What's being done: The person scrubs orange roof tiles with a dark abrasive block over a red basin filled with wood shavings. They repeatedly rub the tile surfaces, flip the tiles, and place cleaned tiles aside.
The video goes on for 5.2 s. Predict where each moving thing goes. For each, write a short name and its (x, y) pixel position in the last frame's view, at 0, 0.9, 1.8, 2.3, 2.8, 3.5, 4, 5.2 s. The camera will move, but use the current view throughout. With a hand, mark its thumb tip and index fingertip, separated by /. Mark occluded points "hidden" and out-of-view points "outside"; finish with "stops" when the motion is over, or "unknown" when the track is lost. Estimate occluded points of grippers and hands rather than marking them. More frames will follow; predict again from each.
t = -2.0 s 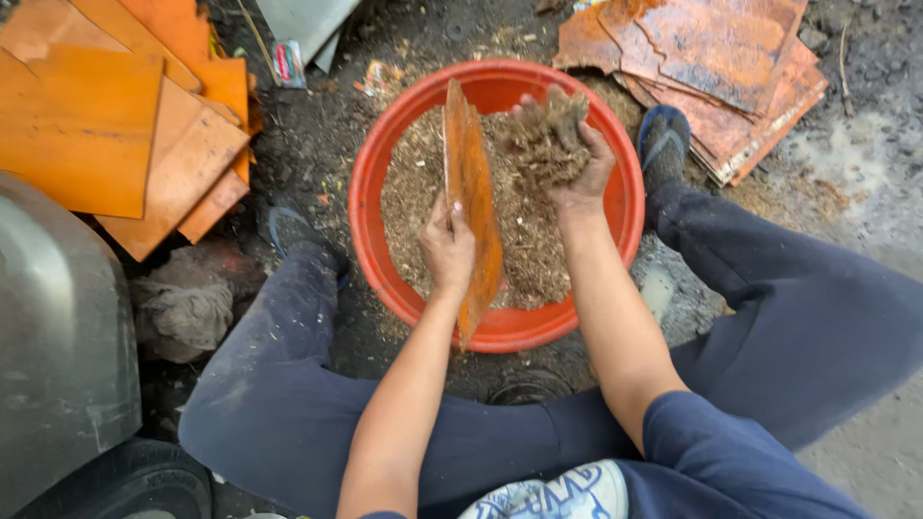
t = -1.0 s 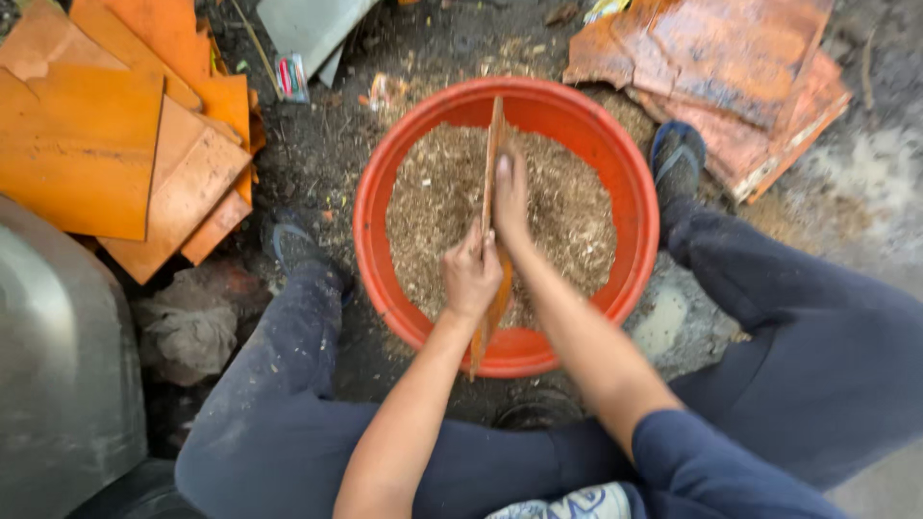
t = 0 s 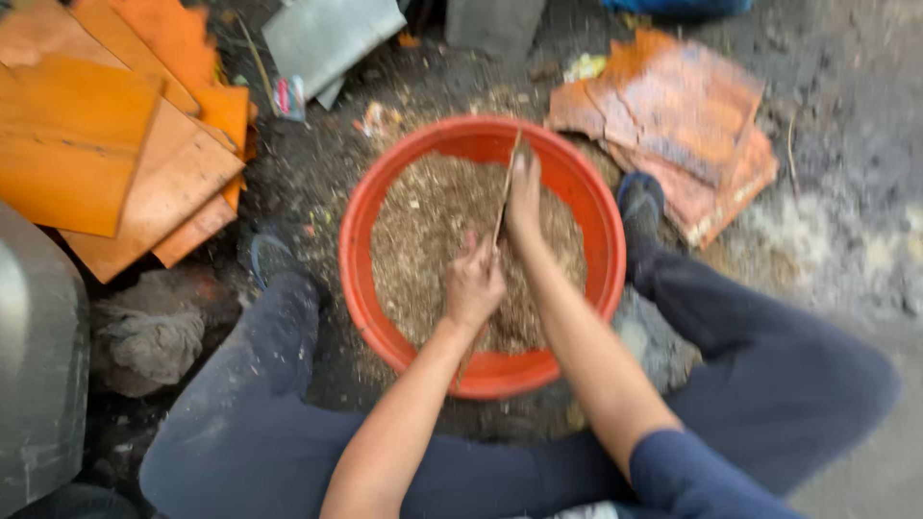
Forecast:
orange tile with broken edge: (492, 252) (483, 232) (491, 249) (477, 237) (481, 235) (472, 241) (471, 230) (482, 242)
left hand: (488, 260)/(488, 233) (470, 242)/(467, 216) (490, 249)/(494, 227) (475, 244)/(475, 230) (472, 234)/(467, 218) (450, 229)/(446, 216) (466, 233)/(461, 215) (464, 254)/(460, 240)
right hand: (515, 158)/(525, 140) (530, 182)/(533, 160) (523, 140)/(523, 131) (490, 207)/(493, 176) (479, 253)/(489, 222) (498, 281)/(496, 242) (486, 198)/(487, 181) (509, 161)/(491, 157)

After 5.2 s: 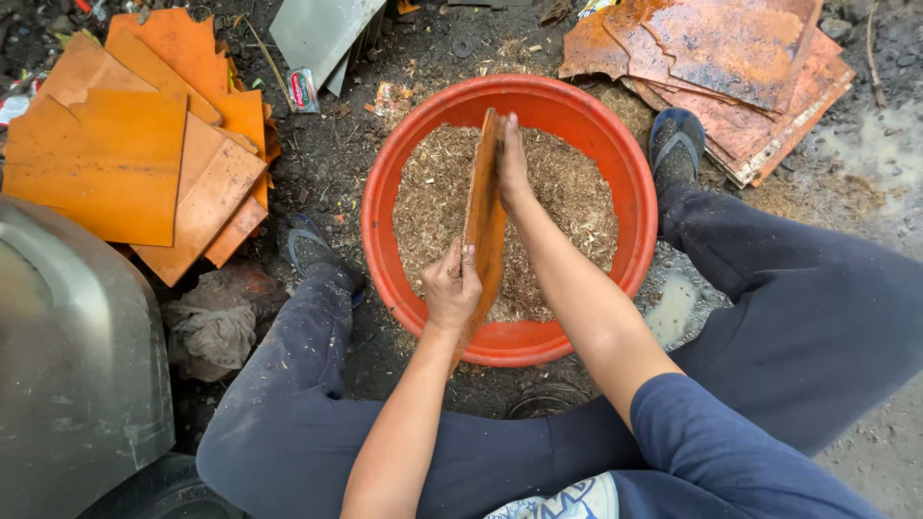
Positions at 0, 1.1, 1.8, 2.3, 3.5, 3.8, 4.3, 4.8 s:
orange tile with broken edge: (485, 234) (471, 206) (478, 211) (466, 214) (467, 215) (458, 206) (487, 218) (543, 183)
left hand: (467, 247)/(463, 233) (461, 190)/(473, 215) (482, 199)/(469, 188) (447, 226)/(459, 226) (439, 234)/(454, 256) (436, 234)/(451, 252) (483, 242)/(491, 240) (465, 256)/(462, 267)
right hand: (514, 147)/(500, 143) (479, 248)/(483, 224) (504, 296)/(502, 257) (471, 267)/(467, 259) (476, 274)/(469, 264) (466, 268)/(472, 243) (505, 239)/(488, 253) (595, 215)/(592, 199)

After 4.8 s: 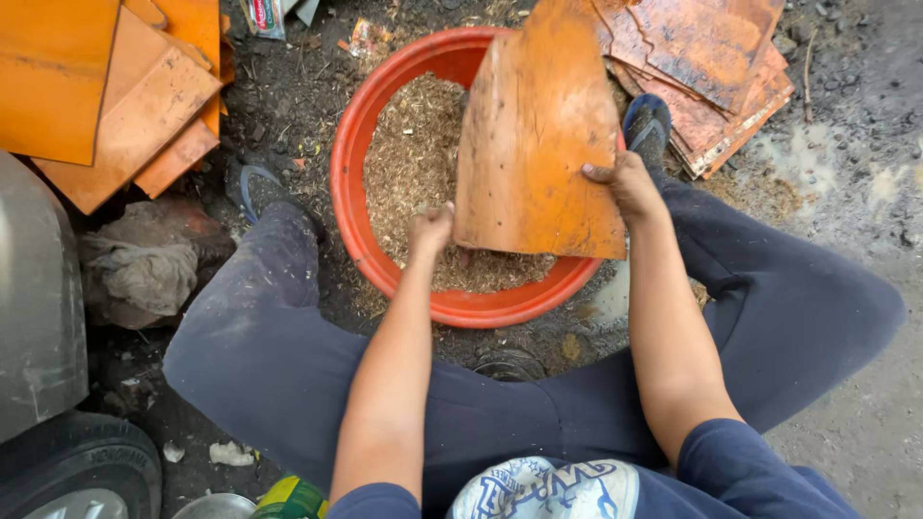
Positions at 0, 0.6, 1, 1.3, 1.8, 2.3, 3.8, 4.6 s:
orange tile with broken edge: (541, 137) (425, 120) (410, 129) (438, 140) (481, 176) (478, 163) (496, 155) (502, 149)
handful of wood shavings: hidden hidden (485, 261) (452, 160) hidden hidden hidden hidden
left hand: (453, 204)/(446, 218) (394, 184)/(378, 185) (389, 182)/(375, 188) (416, 194)/(411, 201) (441, 229)/(427, 238) (436, 232)/(420, 235) (438, 236)/(429, 234) (447, 241)/(434, 243)
right hand: (590, 170)/(586, 157) (470, 260)/(469, 239) (477, 251)/(471, 257) (456, 142)/(454, 138) (431, 123)/(429, 132) (439, 100)/(437, 111) (462, 67)/(441, 51) outside

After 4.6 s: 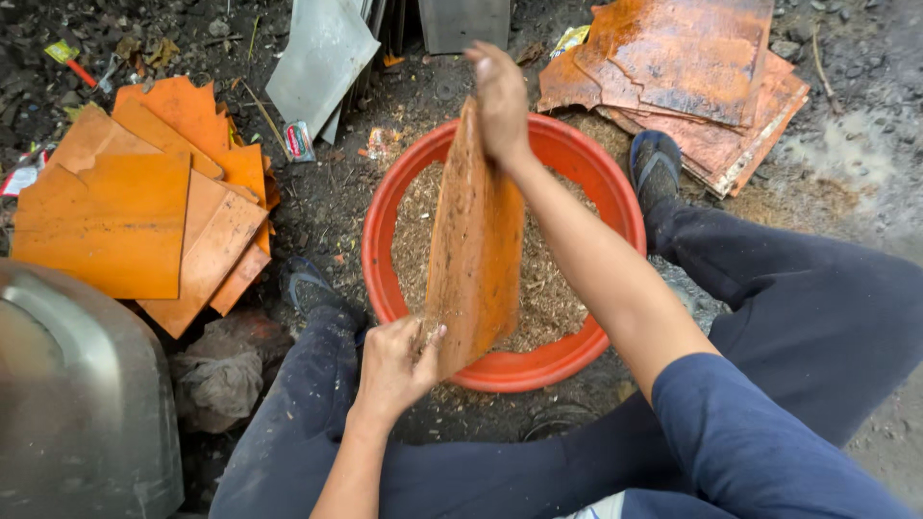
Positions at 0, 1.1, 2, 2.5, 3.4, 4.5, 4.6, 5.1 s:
orange tile with broken edge: (476, 242) (489, 256) (443, 291) (435, 276) (410, 273) (354, 260) (338, 262) (291, 257)
left hand: (436, 335)/(425, 339) (432, 284)/(425, 272) (420, 280)/(413, 295) (420, 283)/(410, 300) (327, 302)/(324, 298) (277, 278)/(274, 289) (265, 281)/(262, 281) (176, 309)/(169, 302)
right hand: (482, 77)/(465, 68) (389, 207)/(407, 214) (434, 176)/(435, 204) (459, 164)/(447, 189) (565, 137)/(547, 175) (489, 276)/(488, 267) (476, 308)/(479, 279) (481, 258)/(473, 251)

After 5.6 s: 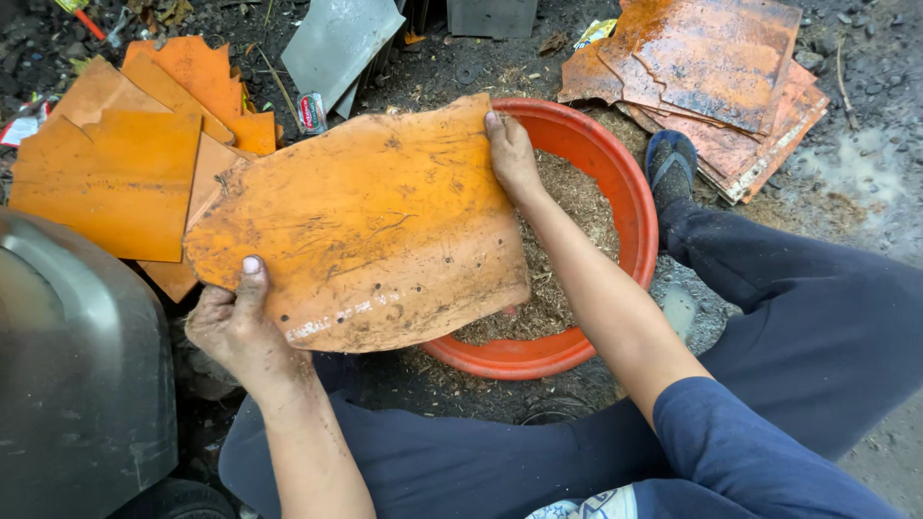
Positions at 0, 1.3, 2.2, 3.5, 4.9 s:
orange tile with broken edge: (368, 231) (365, 225) (374, 220) (406, 182) (462, 184)
left hand: (254, 257)/(253, 267) (252, 256)/(247, 255) (293, 231)/(296, 246) (263, 216)/(262, 194) (240, 272)/(220, 233)
right hand: (494, 116)/(482, 120) (532, 148)/(525, 169) (539, 172)/(536, 183) (547, 215)/(526, 191) (505, 244)/(499, 230)

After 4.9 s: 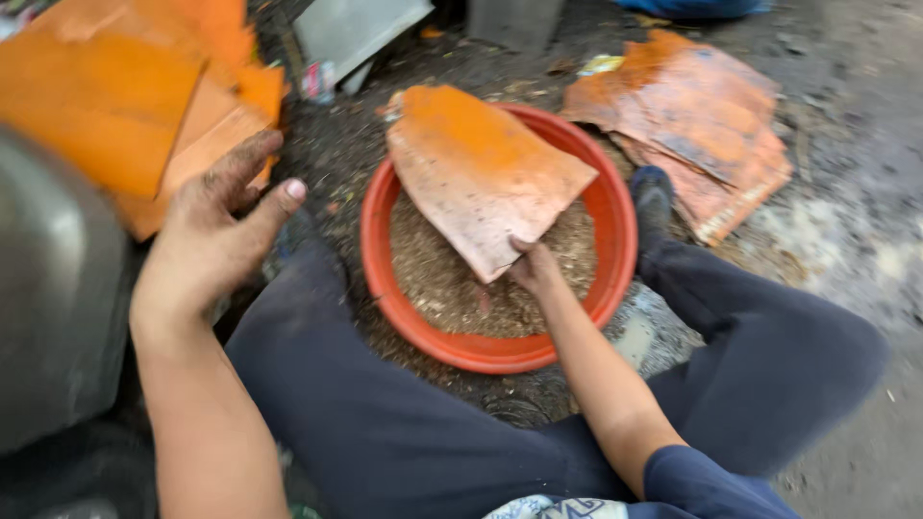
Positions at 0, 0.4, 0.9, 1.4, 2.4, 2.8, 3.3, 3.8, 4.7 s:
orange tile with broken edge: (483, 176) (498, 165) (481, 171) (497, 190) (478, 183) (480, 175) (476, 185) (466, 188) (457, 198)
dirty grey rag: hidden (212, 250) (214, 218) (505, 157) (473, 98) (536, 168) (477, 121) (502, 151) (449, 141)
left hand: (283, 205)/(266, 165) (244, 261)/(189, 241) (237, 213)/(195, 203) (477, 171)/(462, 134) (494, 119)/(499, 102) (534, 185)/(549, 188) (482, 134)/(490, 118) (506, 156)/(524, 146) (449, 135)/(467, 124)
right hand: (514, 240)/(508, 227) (507, 239)/(507, 231) (527, 229)/(521, 220) (520, 248)/(521, 224) (504, 249)/(508, 233) (502, 249)/(501, 240) (506, 245)/(506, 236) (500, 247)/(501, 232) (496, 253)/(496, 239)

